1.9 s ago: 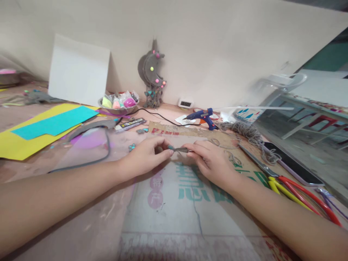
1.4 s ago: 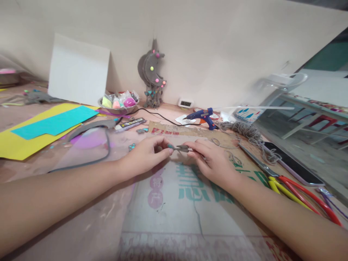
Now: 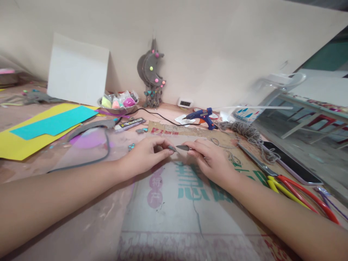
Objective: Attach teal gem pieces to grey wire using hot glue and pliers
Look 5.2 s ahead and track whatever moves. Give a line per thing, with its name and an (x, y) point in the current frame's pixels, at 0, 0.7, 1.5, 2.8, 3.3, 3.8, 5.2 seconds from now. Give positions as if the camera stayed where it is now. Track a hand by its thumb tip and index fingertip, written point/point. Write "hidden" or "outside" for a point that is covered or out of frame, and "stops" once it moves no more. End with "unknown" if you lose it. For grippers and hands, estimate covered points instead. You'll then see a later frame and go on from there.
teal charm with grey twine: (172, 148) (172, 149) (172, 148) (176, 157) (175, 157) (175, 158) (173, 150)
small pink thread snips: (185, 148) (183, 150) (185, 148) (190, 160) (191, 158) (191, 159) (190, 143)
left hand: (172, 151)/(173, 153) (173, 153)/(172, 156) (173, 153)/(173, 156) (174, 154)/(176, 157) (167, 138)/(167, 148) (174, 151)/(173, 155) (170, 151)/(170, 150)
right hand: (190, 151)/(183, 146) (189, 153)/(182, 148) (190, 152)/(183, 146) (185, 162)/(178, 161) (187, 162)/(178, 161) (188, 163)/(178, 161) (190, 146)/(185, 141)

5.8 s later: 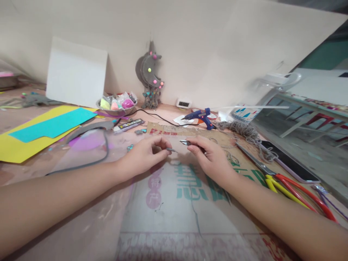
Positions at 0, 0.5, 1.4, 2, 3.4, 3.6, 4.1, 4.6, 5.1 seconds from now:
small pink thread snips: (188, 144) (188, 143) (186, 144) (183, 149) stops
left hand: (169, 152)/(169, 151) (168, 152)/(172, 151) (171, 148)/(170, 150) (169, 149)/(169, 152) (170, 146)/(168, 148) stops
right hand: (189, 146)/(183, 143) (188, 147)/(185, 142) (187, 148)/(183, 146) (184, 152)/(180, 149) stops

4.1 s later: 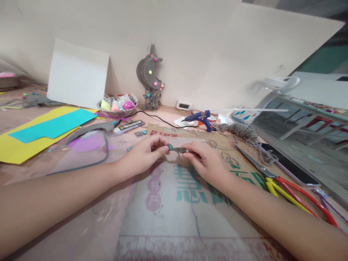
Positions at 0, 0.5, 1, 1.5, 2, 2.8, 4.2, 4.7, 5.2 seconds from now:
small pink thread snips: (183, 150) (184, 148) (183, 150) (183, 149) (183, 149) (184, 149) (189, 141) stops

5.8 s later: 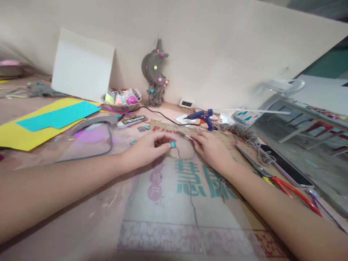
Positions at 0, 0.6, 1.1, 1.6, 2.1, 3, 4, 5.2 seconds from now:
teal charm with grey twine: (172, 144) (171, 142) (171, 142) (174, 144) (173, 142) (176, 149) stops
small pink thread snips: (190, 138) (206, 139) (189, 157) (194, 146) (200, 139) (188, 150) (192, 146) (189, 148)
left hand: (173, 145)/(177, 143) (172, 141)/(170, 143) (172, 141)/(170, 142) (174, 146)/(171, 147) (173, 144)/(169, 147) (174, 150)/(175, 149) (176, 152)/(174, 156) (176, 149)/(176, 149)
right hand: (193, 141)/(190, 138) (196, 142)/(198, 144) (184, 165)/(184, 177) (183, 149)/(180, 142) (189, 141)/(191, 145) (180, 153)/(178, 155) (182, 148)/(183, 156) (180, 150)/(181, 156)

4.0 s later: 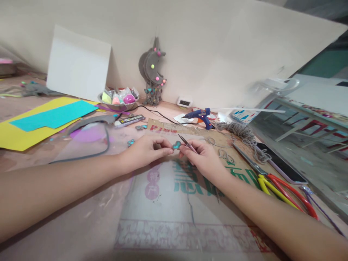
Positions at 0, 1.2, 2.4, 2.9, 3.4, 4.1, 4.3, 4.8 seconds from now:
teal charm with grey twine: (177, 146) (176, 147) (173, 156) (178, 148) (175, 151) (173, 153) (173, 152) (173, 143)
small pink thread snips: (189, 145) (186, 147) (184, 156) (188, 145) (185, 148) (184, 150) (186, 148) (188, 138)
left hand: (173, 151)/(171, 155) (173, 148)/(174, 148) (172, 149)/(174, 151) (170, 140)/(166, 149) (173, 152)/(173, 153) (171, 149)/(172, 153) (172, 149)/(174, 154) (171, 145)/(168, 145)
right hand: (180, 147)/(181, 155) (177, 148)/(178, 155) (178, 158)/(173, 159) (179, 149)/(179, 150) (177, 152)/(179, 156) (176, 152)/(177, 157) (177, 150)/(179, 156) (184, 144)/(180, 144)

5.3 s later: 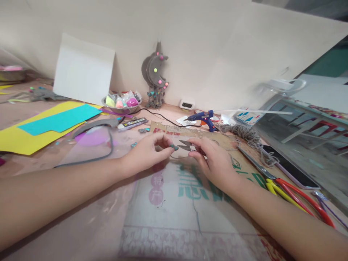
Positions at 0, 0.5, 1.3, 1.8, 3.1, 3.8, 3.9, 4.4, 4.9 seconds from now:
teal charm with grey twine: (174, 147) (173, 147) (174, 149) (174, 148) (179, 155) (178, 154) (178, 154) (177, 152) (176, 150)
small pink thread snips: (189, 146) (186, 149) (186, 151) (188, 147) (192, 153) (192, 154) (193, 152) (187, 149) (185, 150)
left hand: (173, 150)/(170, 150) (172, 151)/(170, 152) (173, 152)/(170, 153) (174, 150)/(171, 152) (178, 154)/(176, 159) (176, 155)/(176, 156) stops
right hand: (188, 151)/(186, 142) (188, 155)/(187, 147) (188, 156)/(186, 148) (189, 153)/(187, 145) (183, 154)/(183, 157) (184, 156)/(182, 155) (185, 155)/(184, 152) (188, 152)/(181, 147) (186, 154)/(180, 148)

